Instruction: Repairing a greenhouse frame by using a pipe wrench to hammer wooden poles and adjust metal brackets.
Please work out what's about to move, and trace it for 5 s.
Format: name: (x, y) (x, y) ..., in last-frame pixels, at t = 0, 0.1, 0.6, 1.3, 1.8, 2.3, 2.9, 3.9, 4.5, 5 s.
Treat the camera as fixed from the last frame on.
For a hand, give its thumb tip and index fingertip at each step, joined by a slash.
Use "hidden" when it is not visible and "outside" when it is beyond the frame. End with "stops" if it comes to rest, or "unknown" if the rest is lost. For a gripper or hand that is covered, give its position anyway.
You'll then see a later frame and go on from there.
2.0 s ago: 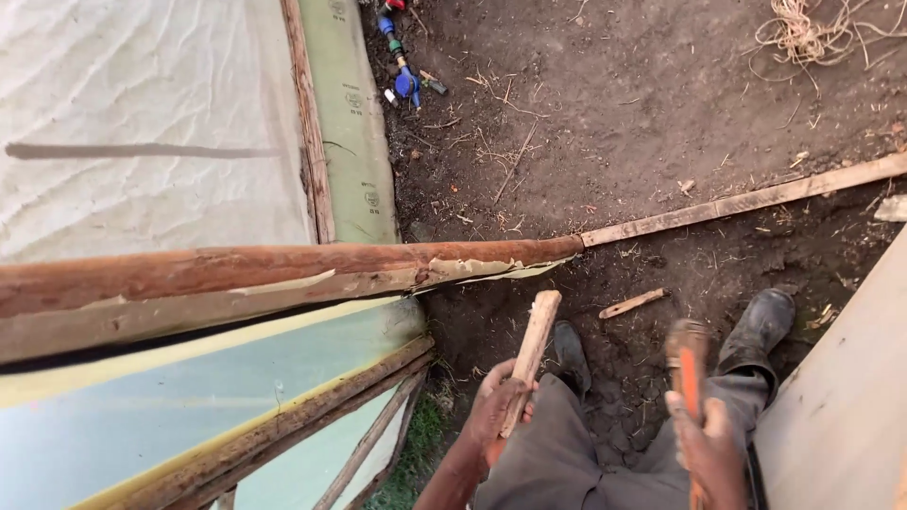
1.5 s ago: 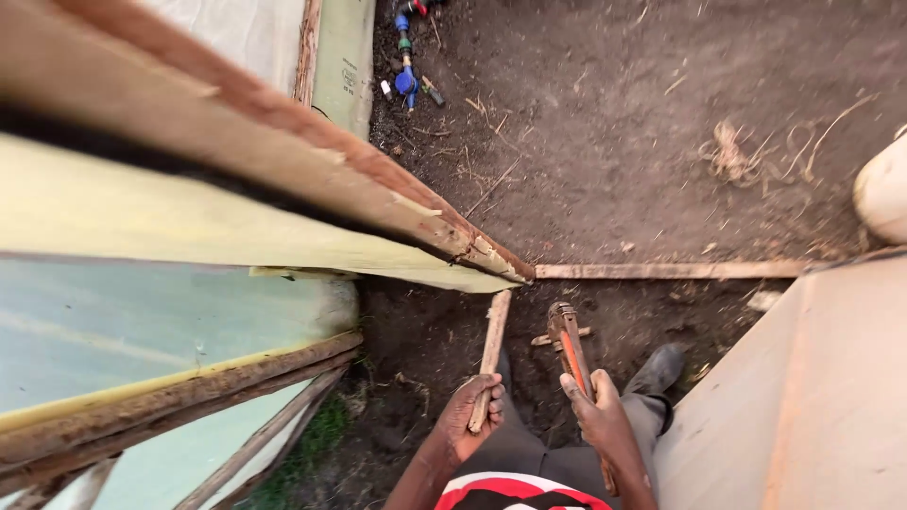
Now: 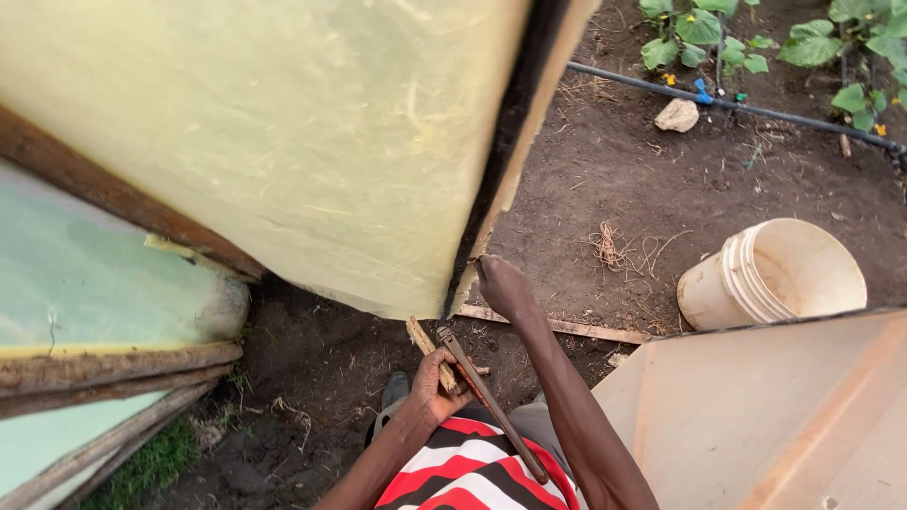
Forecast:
orange pipe wrench: (485, 397) (479, 395) (481, 374) (517, 359) (481, 321) (478, 315) (499, 312) (523, 371) (526, 432) (530, 395)
longer pale wooden slat: (432, 356) (426, 358) (425, 336) (440, 325) (378, 380) (343, 413) (343, 419) (488, 357) (489, 368) (491, 385)
left hand: (456, 361)/(460, 356) (449, 361)/(452, 357) (451, 347)/(454, 346) (473, 338)/(475, 334) (408, 385)/(409, 385) (371, 414)/(374, 413) (369, 421)/(374, 424) (485, 369)/(480, 377) (491, 381)/(489, 380) (490, 402)/(489, 400)
right hand: (477, 264)/(483, 281) (477, 265)/(483, 284) (470, 281)/(477, 271) (506, 350)/(499, 350) (491, 332)/(488, 331) (488, 313)/(480, 320) (503, 308)/(485, 307) (520, 357)/(513, 360) (523, 421)/(521, 425) (520, 385)/(521, 396)

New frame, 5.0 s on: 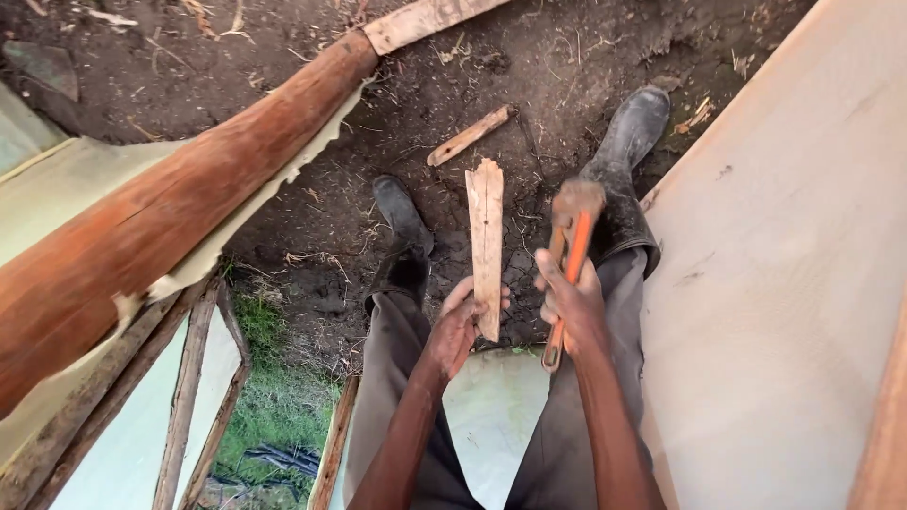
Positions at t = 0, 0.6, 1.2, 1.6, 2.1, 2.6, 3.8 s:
orange pipe wrench: (570, 262) (537, 193) (521, 184) (506, 188) (505, 193) (498, 194) (494, 173)
longer pale wooden slat: (486, 249) (500, 257) (501, 260) (491, 272) (488, 279) (478, 311) (487, 304)
left hand: (486, 307)/(492, 277) (499, 214)/(502, 234) (488, 217)/(493, 240) (468, 182)/(470, 210) (473, 191)/(483, 217) (478, 205)/(493, 229) (466, 200)/(486, 217)
right hand: (541, 253)/(552, 261) (499, 195)/(524, 198) (492, 203)/(534, 195) (477, 202)/(491, 201) (474, 203)/(491, 204) (468, 197)/(482, 200) (477, 198)/(493, 204)

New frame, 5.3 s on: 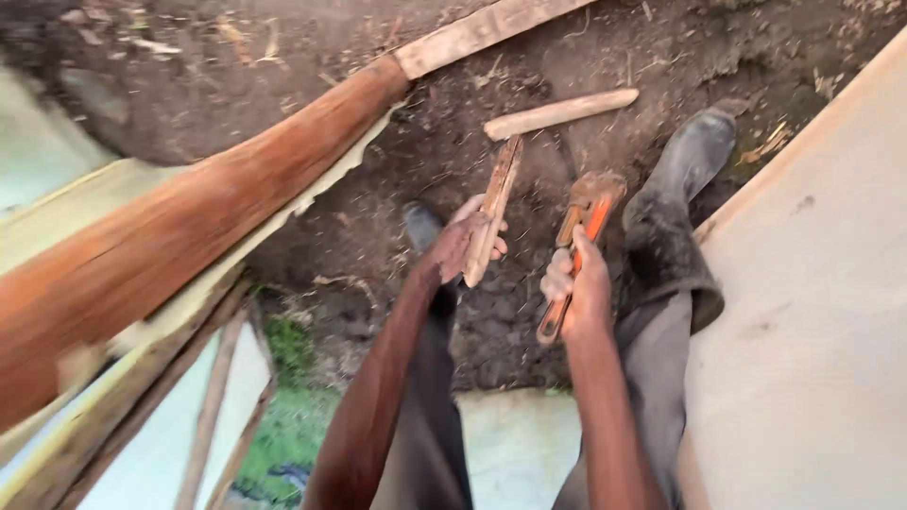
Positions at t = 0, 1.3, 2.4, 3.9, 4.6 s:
orange pipe wrench: (582, 244) hidden outside outside outside

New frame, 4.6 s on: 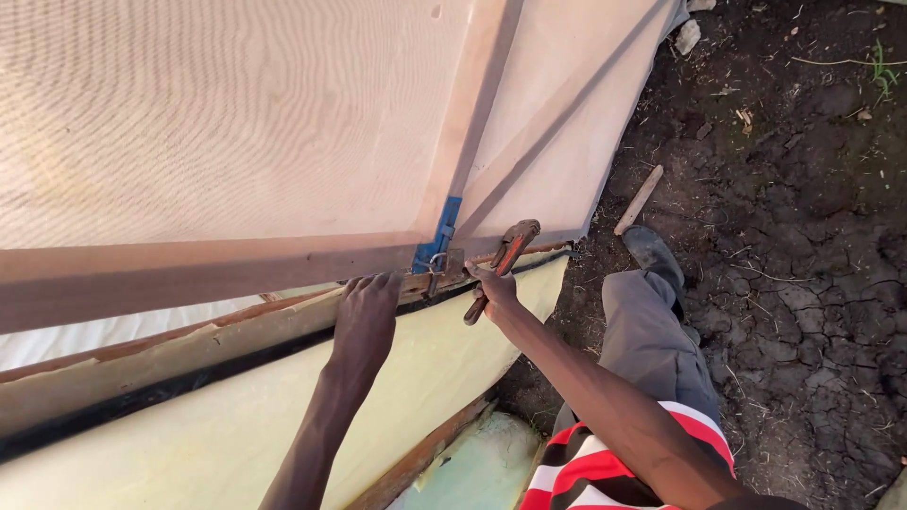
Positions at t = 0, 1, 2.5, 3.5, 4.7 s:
wood-framed mesh door with blue latch: (340, 142) (394, 146) (417, 197) (396, 190) (418, 181)
left hand: (385, 307)/(402, 282) (384, 309)/(401, 288) (393, 304)/(399, 283) (397, 290)/(393, 282) (392, 310)/(409, 303)

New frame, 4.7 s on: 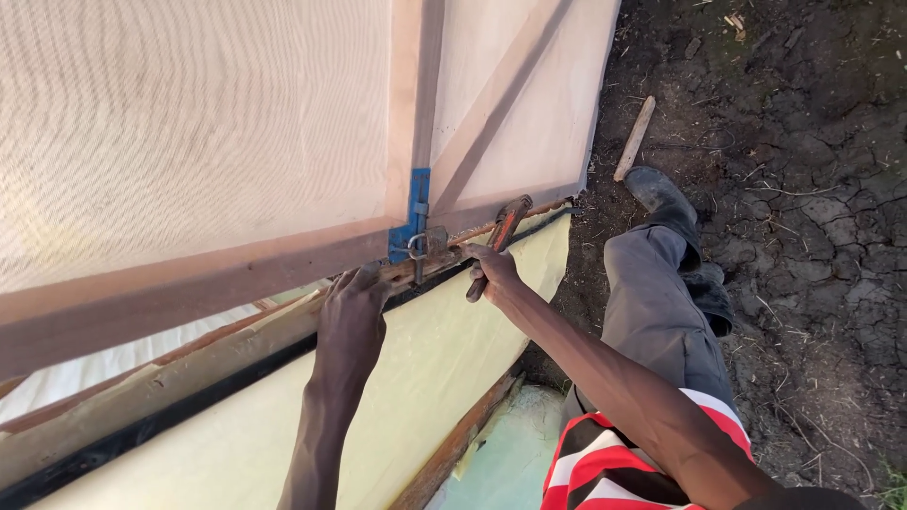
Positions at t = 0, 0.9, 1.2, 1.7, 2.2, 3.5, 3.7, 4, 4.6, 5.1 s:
orange pipe wrench: (499, 244) (499, 234) (499, 238) (498, 239) (501, 241) (476, 216) (487, 214) (526, 218) (865, 191) outside
short wooden slat with nails: (402, 275) (402, 274) (404, 275) (405, 278) (404, 273) (405, 280) (409, 283) (423, 284) stops
wood-framed mesh door with blue latch: (312, 142) (311, 154) (312, 149) (313, 150) (306, 134) (304, 107) (317, 84) (333, 34) outside outside
left hand: (373, 306)/(391, 295) (379, 299)/(394, 283) (385, 295)/(395, 281) (389, 294)/(398, 282) (390, 297)/(390, 276) (387, 291)/(392, 277) (386, 292)/(390, 280) (393, 284)/(396, 272) (398, 262)/(410, 258) (422, 280)/(409, 270)
right hand: (463, 245)/(482, 247) (460, 243)/(480, 246) (459, 242)/(484, 246) (456, 242)/(479, 246) (461, 244)/(484, 246) (424, 240)/(452, 234) (434, 246)/(464, 222) (475, 254)/(508, 229) (830, 178)/(849, 169) outside

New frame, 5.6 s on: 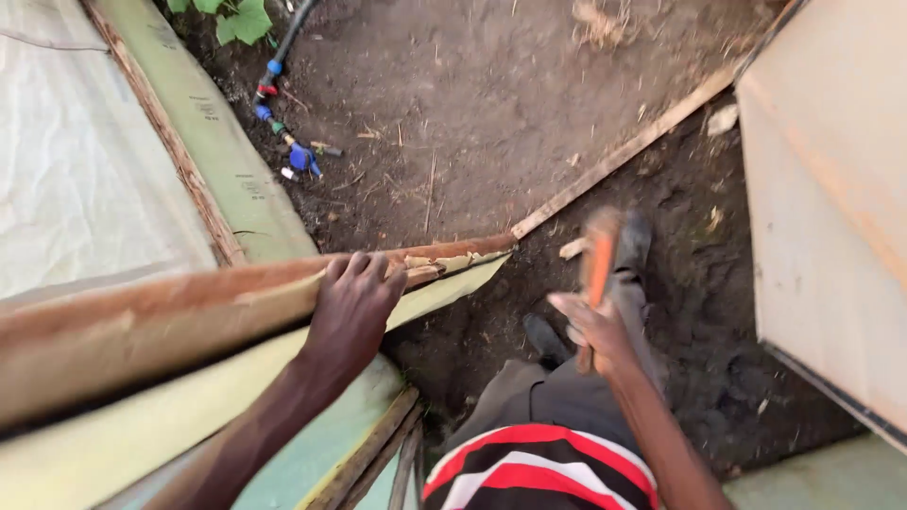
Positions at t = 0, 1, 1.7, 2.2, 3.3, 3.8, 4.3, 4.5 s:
orange pipe wrench: (598, 280) (473, 232) (471, 233) (470, 234) (470, 235) (473, 236) (480, 257) (472, 271)
short wooden slat with nails: (418, 269) (415, 268) (413, 262) (412, 259) (409, 258) (410, 262) (417, 244) (416, 246)
left hand: (378, 298)/(396, 276) (389, 295)/(397, 280) (402, 264)/(399, 265) (401, 253)/(398, 263) (396, 241)/(395, 254) (395, 261)/(393, 268) (396, 265)/(394, 272) (396, 272)/(395, 273)
right hand: (554, 300)/(569, 302) (441, 265)/(449, 257) (440, 262)/(452, 260) (438, 262)/(447, 262) (438, 259)/(452, 261) (440, 258)/(453, 262) (485, 267)/(489, 290) (489, 276)/(502, 314)

